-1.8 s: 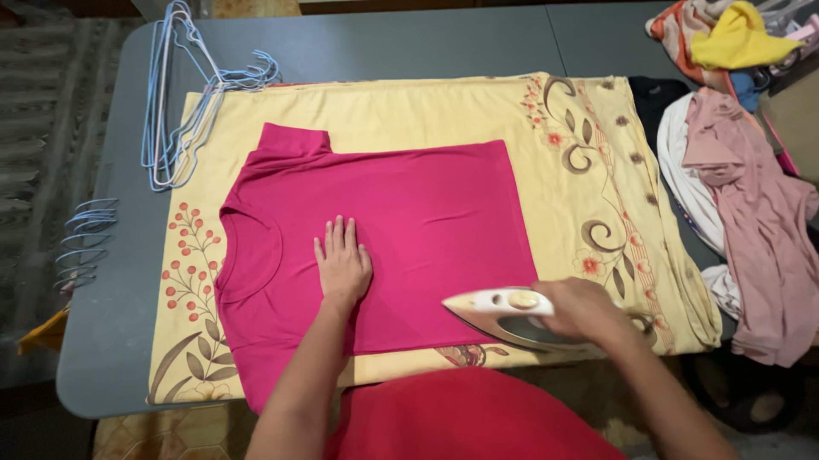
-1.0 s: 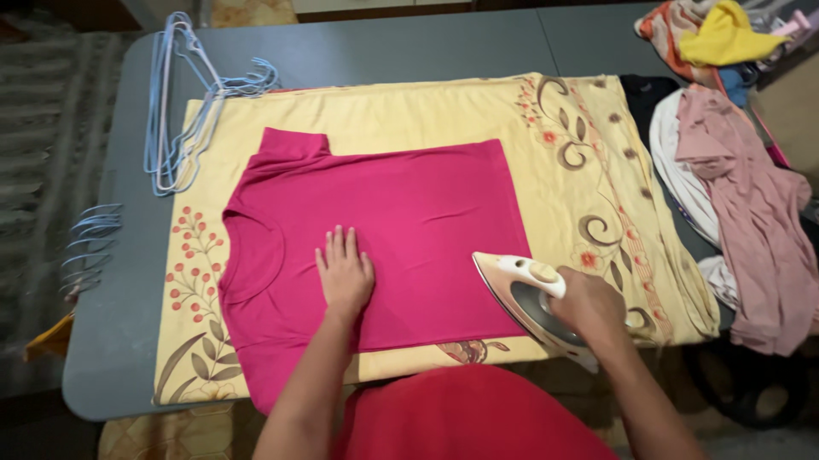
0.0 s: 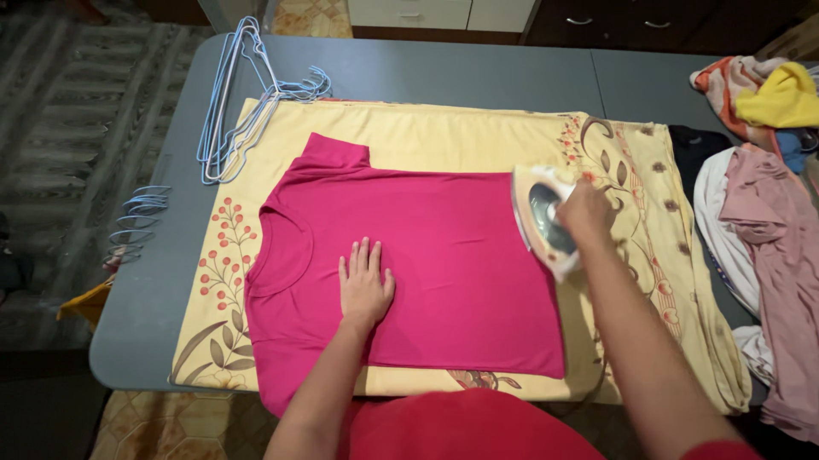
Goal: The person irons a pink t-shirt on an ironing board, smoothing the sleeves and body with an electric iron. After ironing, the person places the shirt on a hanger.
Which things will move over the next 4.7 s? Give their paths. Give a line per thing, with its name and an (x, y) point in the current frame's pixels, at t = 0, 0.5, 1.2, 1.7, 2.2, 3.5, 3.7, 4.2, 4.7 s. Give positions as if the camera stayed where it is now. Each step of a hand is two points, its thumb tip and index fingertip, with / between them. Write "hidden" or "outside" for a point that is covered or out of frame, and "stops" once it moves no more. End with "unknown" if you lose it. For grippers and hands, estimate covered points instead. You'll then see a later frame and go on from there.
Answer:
white electric iron: (546, 220) (537, 249) (493, 269) (466, 246) (382, 231) (307, 319) (359, 341) (440, 273) (513, 340)
right hand: (560, 209)/(576, 195) (552, 240)/(568, 226) (509, 259)/(519, 248) (475, 237)/(479, 223) (389, 213)/(390, 200) (310, 304)/(307, 294) (363, 337)/(355, 315) (451, 262)/(453, 251) (527, 339)/(527, 322)

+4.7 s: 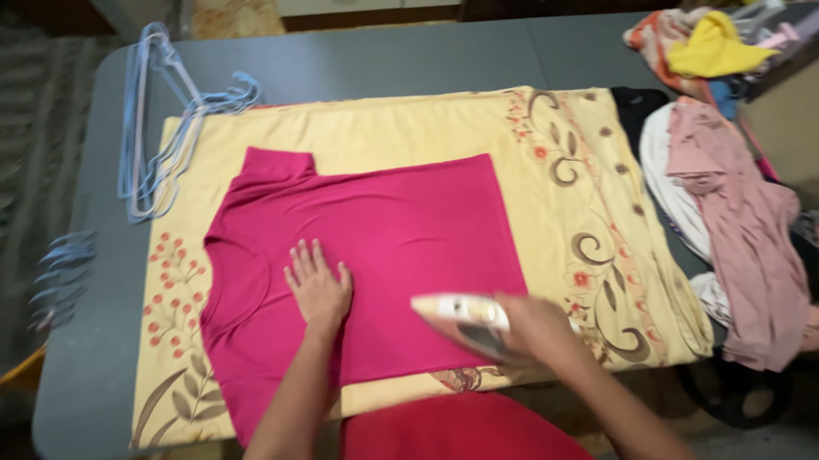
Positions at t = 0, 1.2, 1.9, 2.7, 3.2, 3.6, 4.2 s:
white electric iron: (484, 328) (595, 206) stops
bright pink t-shirt: (369, 273) (369, 273) (381, 281) (355, 204) (370, 241) (374, 269) (378, 265)
left hand: (340, 265)/(311, 241) (306, 256)/(284, 238) (265, 196)/(250, 198) (235, 297)/(233, 284) (239, 355)/(245, 348) (233, 370)/(242, 367) (270, 263)/(226, 251)
right hand: (497, 325)/(495, 308) (572, 244)/(598, 252) (445, 199)/(454, 196) (514, 248)/(507, 233) (530, 297)/(526, 292) (534, 307)/(520, 310) (470, 220)/(472, 213)

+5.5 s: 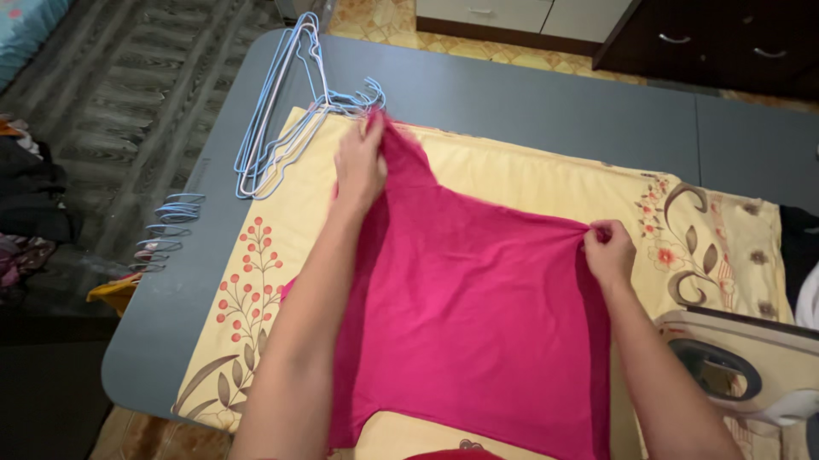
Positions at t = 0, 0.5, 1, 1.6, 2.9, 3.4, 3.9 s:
white electric iron: (740, 371) (740, 371) (740, 371) (740, 371) (740, 371) (742, 344) (449, 390)
left hand: (374, 156)/(383, 129) (380, 216)/(378, 201) (353, 178)/(345, 167) (434, 181)/(438, 177) (369, 308)/(329, 280) (477, 371)/(458, 321) (304, 346)/(267, 323)
right hand: (590, 231)/(596, 226) (595, 242)/(619, 235) (613, 231)/(625, 230) (618, 230)/(628, 227) (667, 433)/(702, 448) (714, 390)/(736, 389) (455, 403)/(461, 379)

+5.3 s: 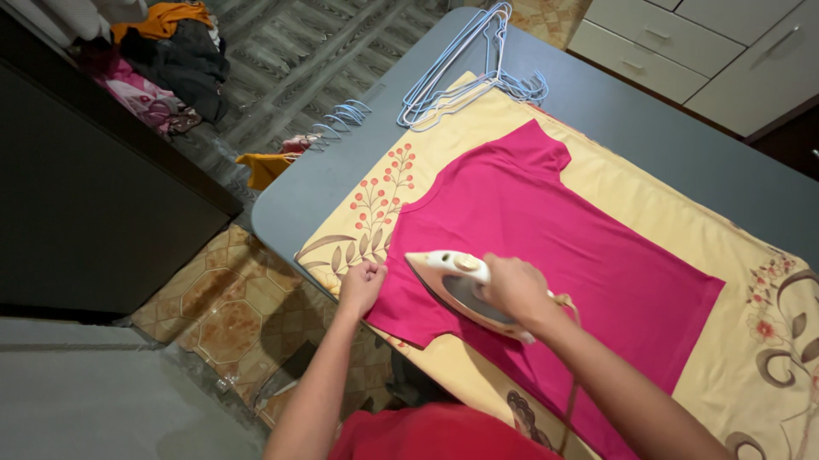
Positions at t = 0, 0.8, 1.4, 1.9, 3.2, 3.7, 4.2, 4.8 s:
white electric iron: (467, 291) (507, 311) (459, 261) (460, 244) (489, 177) (576, 281) (590, 256) (592, 236)
left hand: (384, 268)/(382, 275) (393, 254)/(385, 263) (392, 251)/(385, 259) (403, 223)/(394, 206) (438, 181)/(430, 183) stops
right hand: (475, 286)/(487, 272) (520, 310)/(533, 303) (467, 253)/(482, 243) (476, 237)/(482, 228) (500, 165)/(511, 159) (585, 265)/(602, 263) (617, 252)/(622, 236) (620, 232)/(626, 225)

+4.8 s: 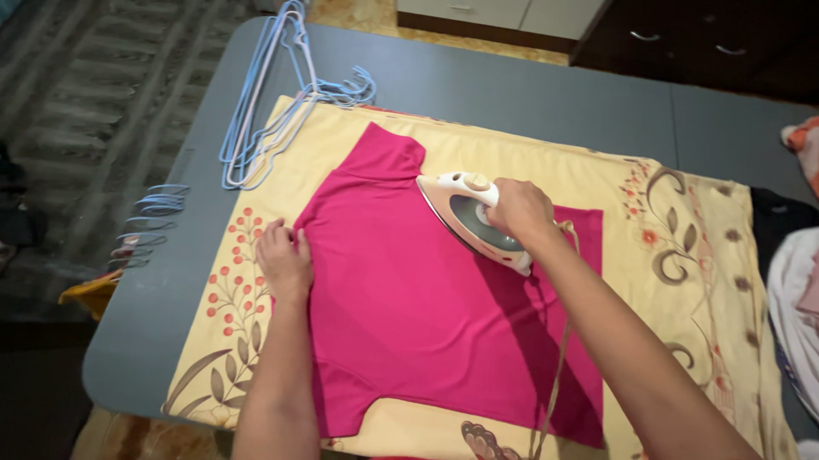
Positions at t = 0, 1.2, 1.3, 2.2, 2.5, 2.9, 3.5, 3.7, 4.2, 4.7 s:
white electric iron: (475, 220) (547, 326) (498, 311) (450, 418) outside (505, 413) (543, 403) (505, 345) (623, 387) outside
left hand: (301, 232)/(292, 237) (381, 385)/(369, 355) (383, 419)/(377, 393) (373, 418)/(360, 413) (410, 360)/(389, 327) (425, 343)/(431, 311) (443, 349)/(435, 313) stops
right hand: (494, 210)/(497, 199) (561, 323)/(564, 304) (511, 309)/(513, 289) (463, 415)/(465, 392) outside (521, 414)/(530, 403) (544, 398)/(572, 400) (503, 327)/(533, 327) (639, 366)/(673, 379) outside/(661, 447)

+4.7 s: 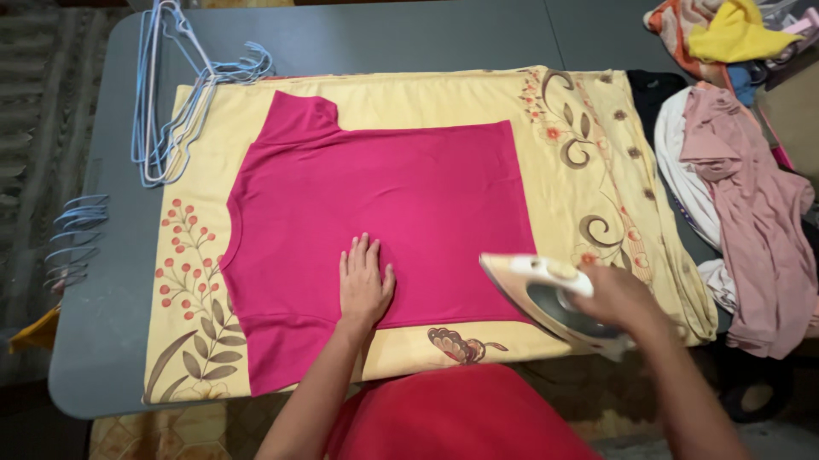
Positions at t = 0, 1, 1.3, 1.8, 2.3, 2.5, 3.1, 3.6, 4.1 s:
white electric iron: (555, 300) (461, 284) (479, 269) (520, 162) (526, 196) (526, 147) (495, 228) (468, 207) (385, 207)
left hand: (387, 266)/(373, 240) (359, 226)/(365, 218) (368, 204)/(355, 194) (384, 220)/(363, 191) (385, 217)/(364, 188) (386, 217)/(365, 189) (387, 219)/(365, 191) (347, 222)/(319, 195) (288, 251)/(249, 233)
right hand: (563, 292)/(575, 278) (466, 285)/(474, 266) (481, 266)/(486, 250) (527, 147)/(546, 128) (537, 185)/(556, 177) (530, 135)/(555, 120) (506, 219)/(513, 209) (475, 203)/(475, 187) (392, 195)/(394, 185)

